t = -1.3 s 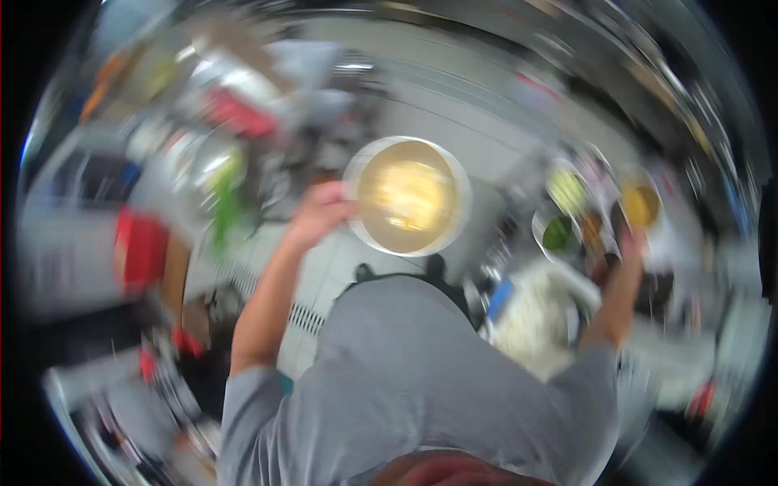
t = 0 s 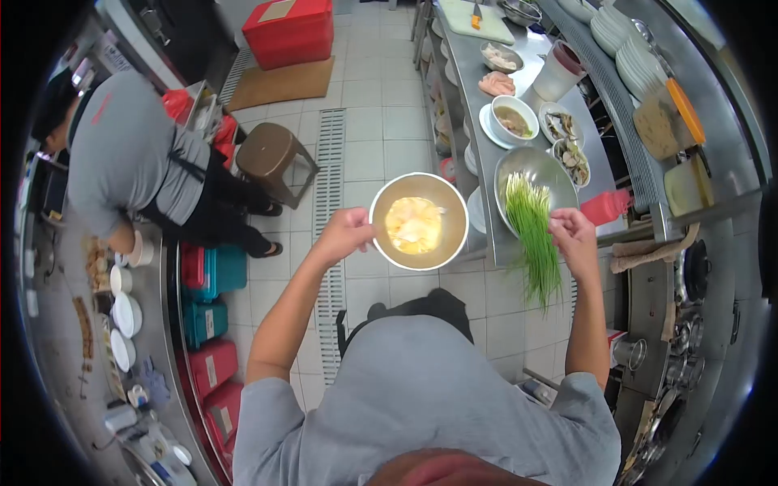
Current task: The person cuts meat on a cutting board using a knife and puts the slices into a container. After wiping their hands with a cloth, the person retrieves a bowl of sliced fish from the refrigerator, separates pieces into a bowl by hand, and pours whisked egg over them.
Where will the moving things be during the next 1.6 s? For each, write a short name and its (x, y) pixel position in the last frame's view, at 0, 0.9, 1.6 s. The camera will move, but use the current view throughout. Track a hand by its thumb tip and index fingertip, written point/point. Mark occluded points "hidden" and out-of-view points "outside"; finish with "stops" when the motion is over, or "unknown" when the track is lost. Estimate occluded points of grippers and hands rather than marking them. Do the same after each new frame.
steel bowl of egg: (418, 221) (409, 27) (450, 1)
left hand: (379, 230)/(372, 235) (385, 27)/(381, 27) outside
right hand: (553, 223)/(553, 217) (490, 61)/(493, 65) (490, 77)/(495, 80)

